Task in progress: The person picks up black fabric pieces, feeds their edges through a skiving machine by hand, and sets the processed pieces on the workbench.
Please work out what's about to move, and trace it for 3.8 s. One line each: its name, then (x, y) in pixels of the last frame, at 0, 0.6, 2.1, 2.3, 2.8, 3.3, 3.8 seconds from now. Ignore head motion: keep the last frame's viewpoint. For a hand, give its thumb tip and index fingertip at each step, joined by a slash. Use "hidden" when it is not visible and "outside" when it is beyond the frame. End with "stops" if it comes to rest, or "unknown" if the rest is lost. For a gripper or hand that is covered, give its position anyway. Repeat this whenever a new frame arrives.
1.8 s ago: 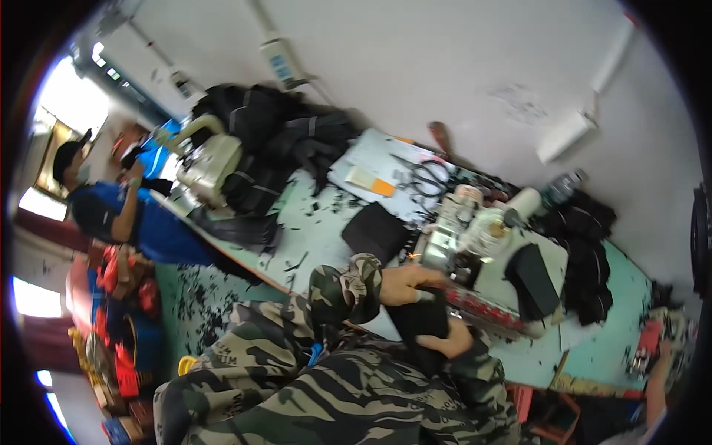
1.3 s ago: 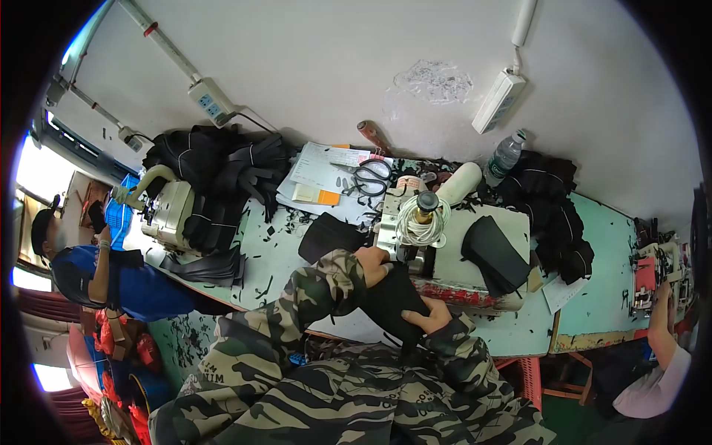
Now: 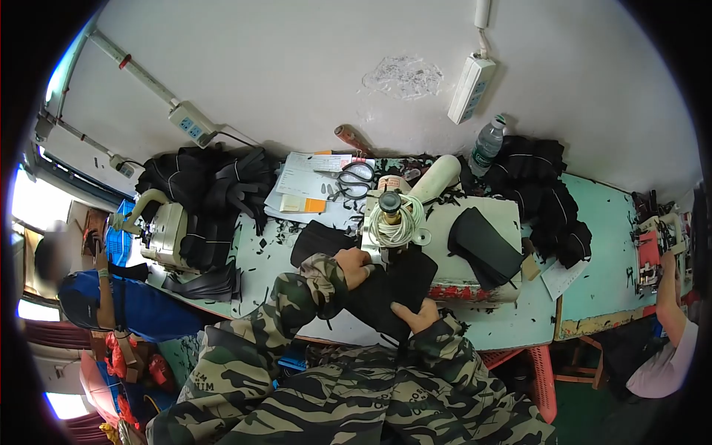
stack of black fabric pieces: (392, 294) (391, 292) (399, 294) (401, 294) (407, 291) (517, 242) (498, 238)
pile of curved black fabric pieces: (484, 247) (484, 247) (484, 247) (484, 247) (484, 247) (484, 247) (483, 223)
left hand: (370, 269)/(369, 264) (367, 269)/(371, 266) (384, 265)/(383, 262) (373, 271)/(376, 273) (380, 265)/(379, 266) (422, 312)/(425, 300) (490, 252)/(472, 229)
right hand: (396, 307)/(396, 297) (400, 305)/(402, 299) (401, 308)/(401, 300) (403, 308)/(403, 300) (406, 303)/(406, 296) (506, 267)/(525, 242) (515, 227)/(518, 218)

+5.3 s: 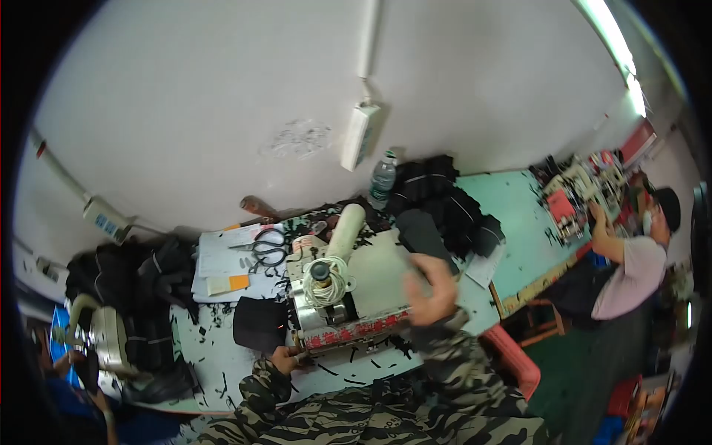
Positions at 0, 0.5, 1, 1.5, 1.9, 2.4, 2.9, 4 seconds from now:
stack of black fabric pieces: (260, 324) (264, 330) (258, 329) (258, 332) (259, 336) (262, 326) (332, 374) (377, 375)
small stack of black fabric pieces: hidden hidden hidden hidden hidden hidden (294, 327) (262, 324)
left hand: (304, 355)/(309, 353) (251, 335)/(256, 299) (254, 340)/(247, 315) (313, 269)/(310, 254) (309, 275)/(312, 265) (259, 338)/(251, 310) (325, 396)/(319, 363) (260, 338)/(256, 325)
right hand: (408, 277)/(416, 259) (295, 265)/(303, 278) (323, 327)/(324, 312) (322, 342)/(312, 321) (322, 343)/(314, 324) (346, 373)/(346, 367) (327, 412)/(317, 384) (368, 399)/(352, 376)

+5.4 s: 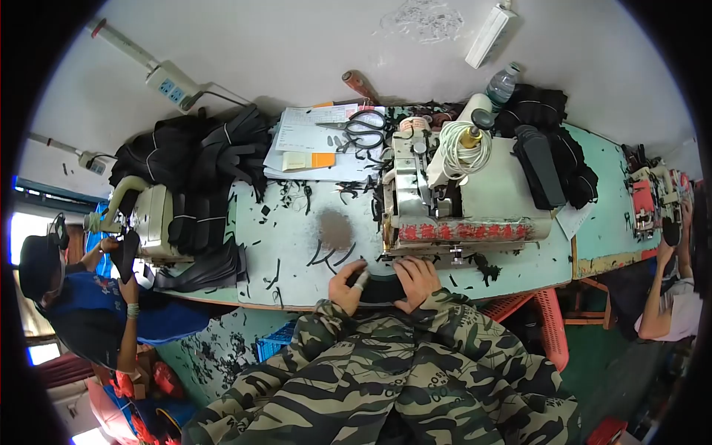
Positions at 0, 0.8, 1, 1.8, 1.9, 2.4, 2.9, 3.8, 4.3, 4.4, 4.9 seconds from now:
stack of black fabric pieces: (382, 288) (448, 280) (432, 267) (433, 256) (428, 258) (433, 253) (443, 251) (443, 246) (441, 249) (444, 248) (447, 247)
left hand: (364, 275)/(363, 264) (429, 232)/(432, 231) (420, 227)/(422, 230) (408, 215)/(416, 214) (403, 217)/(404, 217) (421, 204)/(419, 198) (404, 218)/(404, 214) (403, 208)/(413, 203) (413, 207)/(412, 204) (411, 207)/(409, 208) (403, 213)/(406, 212)
right hand: (399, 299)/(398, 264) (467, 285)/(447, 268) (453, 278)/(437, 269) (446, 267)/(431, 263) (441, 269)/(429, 264) (440, 267)/(430, 262) (445, 267)/(442, 251) (440, 265)/(434, 251) (434, 272)/(428, 253) (439, 270)/(435, 252) (446, 265)/(442, 246)

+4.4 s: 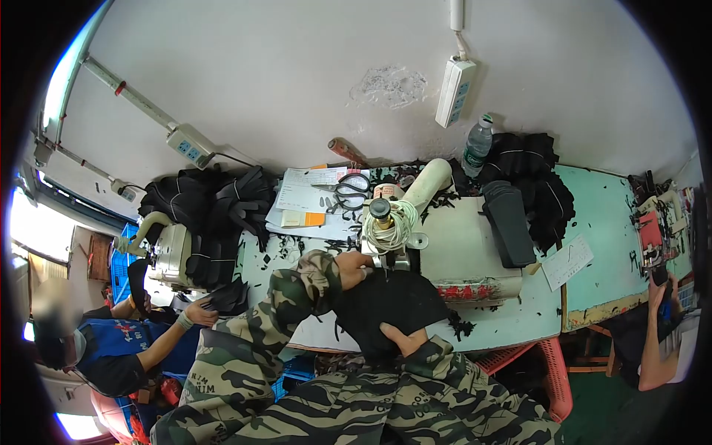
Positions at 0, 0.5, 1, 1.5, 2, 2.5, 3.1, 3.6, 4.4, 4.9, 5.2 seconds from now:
stack of black fabric pieces: (387, 309) (390, 308) (394, 306) (397, 306) (398, 305) (403, 305) (406, 301) (400, 311) (391, 310) (399, 307) (399, 305)
left hand: (370, 270)/(372, 271) (365, 274)/(370, 273) (363, 276)/(375, 275) (375, 273)/(377, 269) (369, 275)/(372, 274) (367, 278)/(368, 280) (333, 344)/(343, 340) (368, 290)/(379, 279) (363, 278)/(364, 274) (369, 276)/(369, 272) (377, 272)/(384, 269)
right hand: (384, 326)/(387, 310) (389, 324)/(391, 306) (394, 322)/(395, 306) (395, 324)/(399, 305) (398, 322)/(399, 305) (396, 321)/(400, 304) (417, 315)/(410, 295) (407, 332)/(406, 310) (391, 328)/(391, 313) (397, 325)/(403, 305) (394, 322)/(402, 303)

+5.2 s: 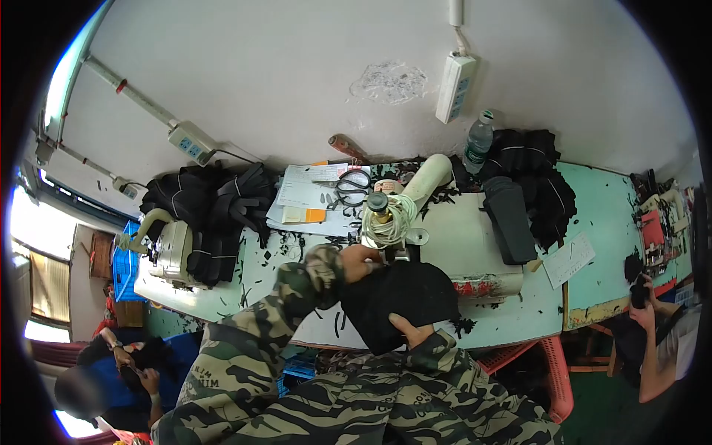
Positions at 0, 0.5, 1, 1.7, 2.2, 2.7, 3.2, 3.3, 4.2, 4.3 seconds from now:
left hand: (376, 268)/(383, 264) (379, 266)/(381, 260) (378, 262)/(384, 249) (377, 265)/(380, 258) (365, 273)/(374, 276) (375, 271)/(382, 267) (378, 264)/(381, 260) (373, 264)/(378, 260) (377, 264)/(378, 260) (373, 267)/(377, 270)

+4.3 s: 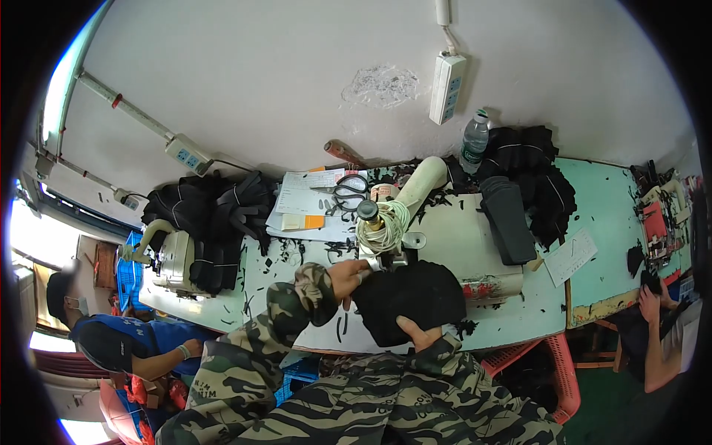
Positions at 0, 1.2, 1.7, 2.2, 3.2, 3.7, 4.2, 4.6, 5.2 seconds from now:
stack of black fabric pieces: (407, 300) (439, 338) (372, 344) (337, 346) (396, 312) (331, 315) (299, 314) (314, 321) (354, 329)
left hand: (370, 273)/(375, 275) (417, 360)/(433, 349) (337, 360)/(350, 353) (313, 357)/(312, 346) (377, 269)/(377, 265) (322, 332)/(312, 310) (296, 316)/(285, 291) (305, 308)/(303, 302) (348, 294)/(357, 291)
right hand: (401, 322)/(404, 305) (410, 338)/(398, 305) (343, 344)/(337, 314) (327, 352)/(326, 321) (393, 328)/(394, 308) (328, 349)/(334, 314) (313, 324)/(307, 296) (328, 329)/(313, 302) (366, 335)/(364, 324)

